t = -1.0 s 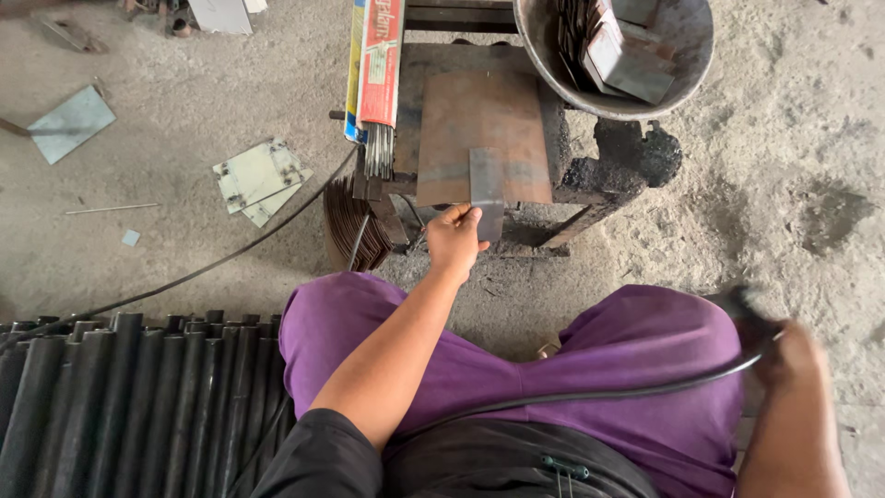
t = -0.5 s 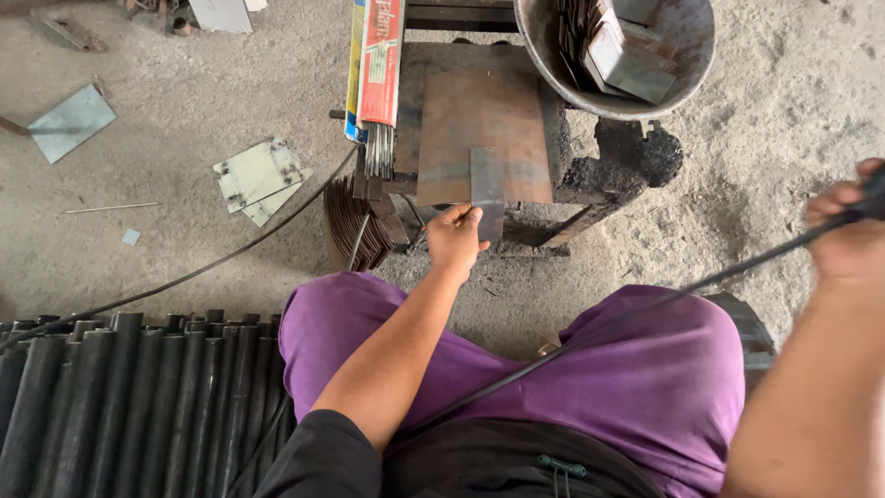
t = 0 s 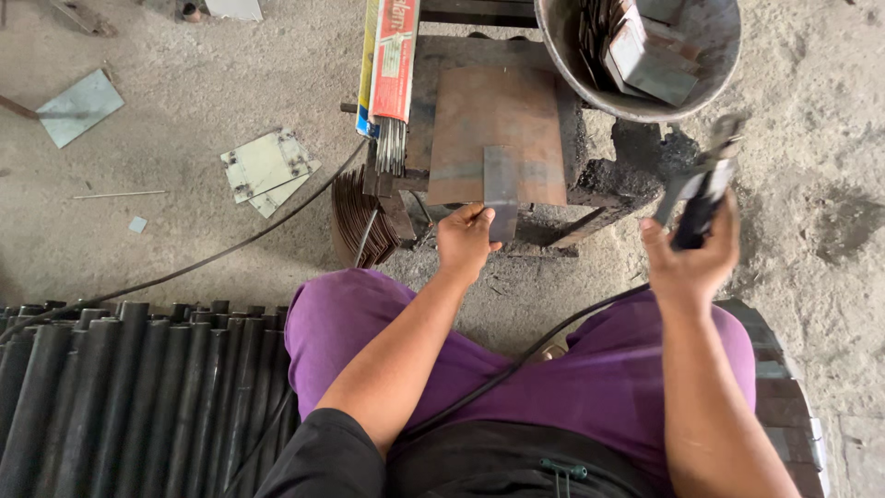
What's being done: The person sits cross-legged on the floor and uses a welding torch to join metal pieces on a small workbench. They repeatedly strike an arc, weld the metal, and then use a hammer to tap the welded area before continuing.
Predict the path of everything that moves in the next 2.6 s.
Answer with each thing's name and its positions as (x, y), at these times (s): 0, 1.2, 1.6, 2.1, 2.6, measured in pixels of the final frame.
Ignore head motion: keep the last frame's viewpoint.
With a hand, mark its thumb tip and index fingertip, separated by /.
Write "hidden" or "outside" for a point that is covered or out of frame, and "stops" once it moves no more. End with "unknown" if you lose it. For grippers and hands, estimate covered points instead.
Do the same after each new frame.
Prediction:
black welding electrode holder with cable: (704, 196) (656, 206) (645, 213) (623, 222) (615, 223)
right hand: (651, 216)/(711, 190) (624, 235)/(660, 221) (611, 247)/(663, 215) (592, 256)/(644, 218) (581, 258)/(632, 218)

